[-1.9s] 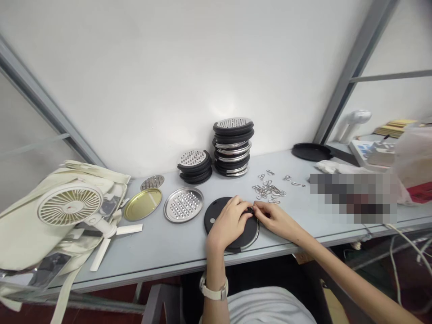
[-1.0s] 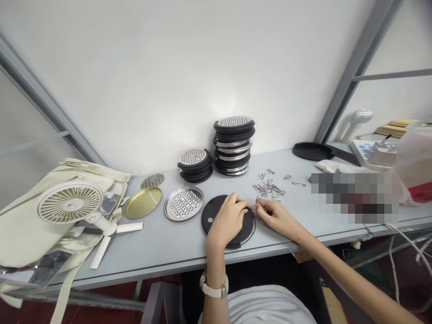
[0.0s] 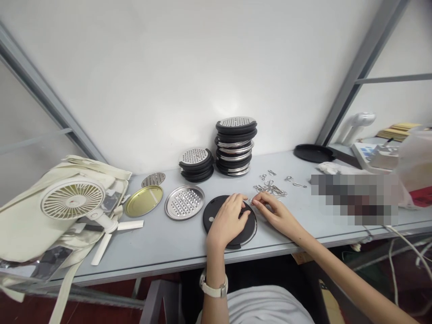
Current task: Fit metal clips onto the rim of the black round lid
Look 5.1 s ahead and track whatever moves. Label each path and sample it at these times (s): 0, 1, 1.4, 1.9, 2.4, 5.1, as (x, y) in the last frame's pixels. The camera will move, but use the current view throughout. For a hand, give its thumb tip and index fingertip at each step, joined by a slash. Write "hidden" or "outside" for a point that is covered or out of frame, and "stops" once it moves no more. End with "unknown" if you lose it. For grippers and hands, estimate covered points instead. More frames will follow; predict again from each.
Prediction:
right hand: (254, 200)/(254, 207) (251, 204)/(248, 202) (251, 211)/(248, 207) (252, 204)/(247, 201) (251, 208)/(247, 205) (251, 209)/(247, 206)

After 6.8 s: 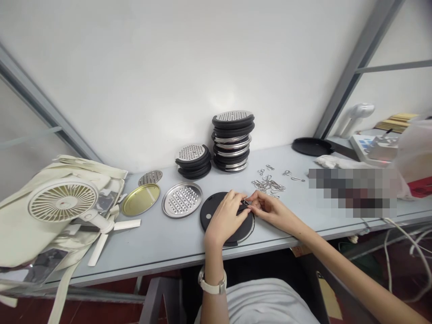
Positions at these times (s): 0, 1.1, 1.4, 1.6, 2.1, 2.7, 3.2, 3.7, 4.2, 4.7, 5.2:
right hand: (250, 207)/(250, 205) (250, 205)/(253, 209) (250, 203)/(254, 209) (250, 204)/(255, 211) (249, 204)/(254, 211) (250, 205)/(257, 214) (250, 205)/(258, 214) (251, 209)/(256, 214) (250, 206)/(254, 211) stops

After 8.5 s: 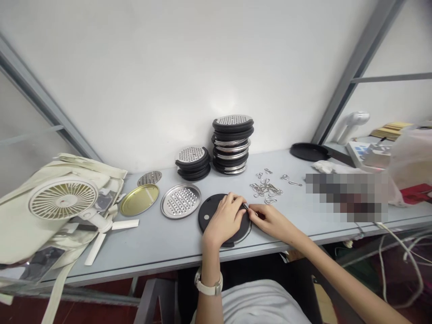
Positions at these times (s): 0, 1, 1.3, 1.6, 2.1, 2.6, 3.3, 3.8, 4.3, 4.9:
small metal clip: (246, 206) (246, 207) (248, 210) (248, 210) (249, 210) (250, 211) (249, 210) (253, 212) stops
left hand: (244, 209)/(249, 205) (244, 210)/(249, 206) (245, 211)/(251, 207) (245, 211)/(251, 207) (246, 211)/(251, 208) (246, 211)/(249, 209) (245, 211)/(252, 211) (253, 212)/(253, 213) (252, 215)/(254, 215) (249, 211)/(252, 214)
right hand: (249, 211)/(257, 221) (249, 212)/(254, 222) (252, 215)/(255, 225) (251, 215)/(257, 226) (252, 214)/(260, 225) (253, 212)/(263, 224) (252, 216)/(261, 225) (254, 212)/(260, 221) (255, 213)/(259, 222) (257, 215)/(259, 222)

